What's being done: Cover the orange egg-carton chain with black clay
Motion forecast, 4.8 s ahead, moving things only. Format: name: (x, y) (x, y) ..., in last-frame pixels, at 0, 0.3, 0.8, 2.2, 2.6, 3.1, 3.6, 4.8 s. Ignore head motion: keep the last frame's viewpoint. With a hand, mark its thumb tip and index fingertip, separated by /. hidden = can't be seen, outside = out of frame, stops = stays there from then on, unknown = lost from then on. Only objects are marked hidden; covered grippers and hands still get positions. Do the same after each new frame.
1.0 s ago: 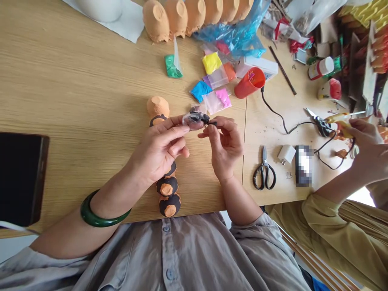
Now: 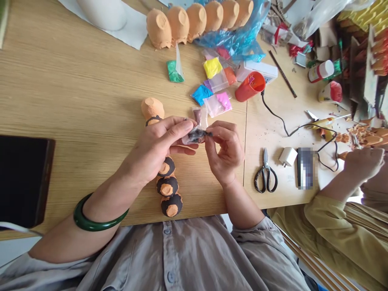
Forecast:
small clear plastic bag of black clay: (195, 136) (191, 132) (193, 124) (193, 128) (193, 130) (192, 136) (197, 132) (194, 128)
left hand: (195, 122)/(193, 124) (192, 115)/(184, 123) (194, 126)/(184, 119) (199, 135)/(193, 136) (195, 133)/(192, 138) (195, 141)/(192, 144) (197, 132)/(196, 132) (199, 133)/(194, 138)
right hand: (208, 137)/(205, 132) (200, 141)/(193, 134) (206, 134)/(203, 126) (200, 131)/(199, 134) (200, 128)/(197, 134) (194, 133)/(196, 140) (202, 127)/(200, 134) (200, 128)/(199, 130)

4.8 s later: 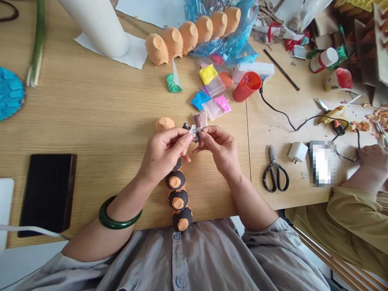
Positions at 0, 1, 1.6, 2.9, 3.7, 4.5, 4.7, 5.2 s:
small clear plastic bag of black clay: (193, 132) (183, 136) stops
left hand: (198, 136)/(194, 142) (186, 142)/(188, 146) (187, 143)/(189, 143) (182, 139)/(183, 139) (182, 137)/(178, 138) (186, 142)/(181, 141) (184, 141)/(180, 140) (179, 136)/(182, 136)
right hand: (197, 131)/(198, 134) (191, 143)/(187, 138) (189, 141)/(191, 139) (187, 144)/(189, 138) (188, 142)/(185, 137) (188, 139)/(190, 138) (199, 131)/(198, 135) (197, 140)/(192, 141)

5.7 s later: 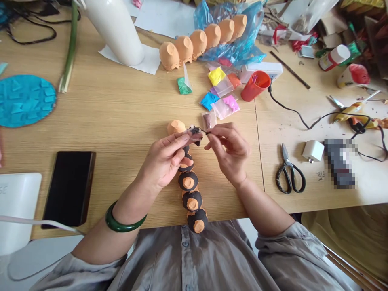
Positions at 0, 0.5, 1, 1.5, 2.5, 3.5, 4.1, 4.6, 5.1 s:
small lump of black clay: hidden hidden hidden hidden hidden hidden (210, 129) (217, 124) (216, 125)
left hand: (190, 135)/(193, 134) (179, 139)/(186, 134) (177, 135)/(187, 129) (178, 137)/(192, 125) (186, 139)/(192, 132) (198, 138)/(195, 140) stops
right hand: (206, 136)/(204, 135) (201, 141)/(199, 137) (202, 142)/(204, 133) (207, 140)/(202, 134) (212, 137)/(206, 130) (207, 138)/(200, 133) (214, 124)/(208, 136) (218, 125)/(214, 128) (202, 137)/(204, 135)

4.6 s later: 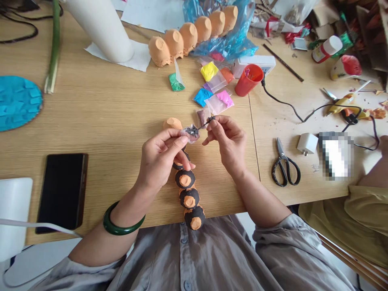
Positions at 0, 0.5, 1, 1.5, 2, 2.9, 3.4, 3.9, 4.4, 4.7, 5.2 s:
small clear plastic bag of black clay: (190, 133) (190, 132) (189, 132) (188, 131) (187, 129) (186, 129) (184, 125) (184, 127) (182, 125) (187, 128) (192, 131)
small lump of black clay: (210, 120) (209, 121) (208, 123) (206, 124) (201, 127) (208, 126) (207, 124) (191, 135) (207, 122) hidden hidden
left hand: (190, 135)/(188, 138) (190, 135)/(188, 138) (192, 135)/(188, 138) (187, 134)/(184, 133) (187, 132)/(184, 133) (187, 132)/(183, 131) (183, 130)/(182, 125) (179, 134)/(182, 127) (185, 129)/(181, 126) (192, 133)/(187, 132) (195, 137)/(189, 137)
right hand: (210, 121)/(208, 124) (195, 133)/(197, 131) (194, 131)/(197, 131) (208, 123)/(207, 125) (202, 124)/(203, 129) (207, 123)/(206, 118) (207, 120)/(206, 118) (193, 132)/(194, 134) (204, 124)/(205, 118) (198, 136)/(194, 133) (207, 123)/(204, 126)

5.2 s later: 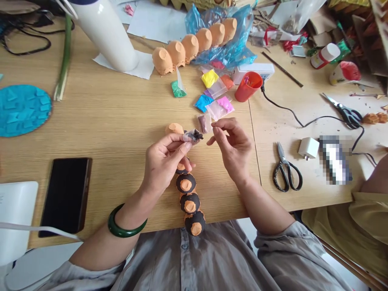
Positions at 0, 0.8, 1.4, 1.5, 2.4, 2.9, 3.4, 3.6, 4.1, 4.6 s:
small clear plastic bag of black clay: (192, 137) (190, 136) (184, 136) (183, 136) (190, 141) (190, 142) (192, 141) (191, 139) (193, 132) (187, 132)
left hand: (195, 142)/(189, 142) (192, 141)/(188, 141) (180, 140)/(179, 136) (179, 140)/(178, 136) (189, 139)/(184, 141) (188, 141)/(188, 143) (190, 146)/(198, 129) (192, 145)/(200, 130) (184, 140)/(193, 125) (183, 136)/(189, 122)
right hand: (206, 129)/(204, 132) (196, 136)/(196, 134) (207, 136)/(204, 128) (207, 138)/(203, 130) (194, 142)/(198, 142) (186, 142)/(199, 147) (195, 139)/(204, 144) (193, 137)/(202, 146) (209, 122)/(219, 138) (196, 137)/(199, 138)

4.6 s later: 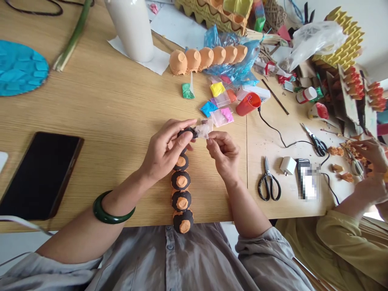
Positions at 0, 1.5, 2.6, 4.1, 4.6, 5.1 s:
small clear plastic bag of black clay: (196, 131) (197, 138) (185, 137) (183, 154) stops
left hand: (193, 133)/(198, 123) (195, 140)/(195, 132) (181, 124)/(180, 127) (192, 134)/(185, 147) (197, 137)/(185, 146) (191, 133)/(176, 151)
right hand: (205, 137)/(204, 139) (206, 134)/(202, 140) (201, 139)/(202, 148) (191, 144)/(196, 155) (192, 144)/(195, 153) (195, 141)/(200, 151)

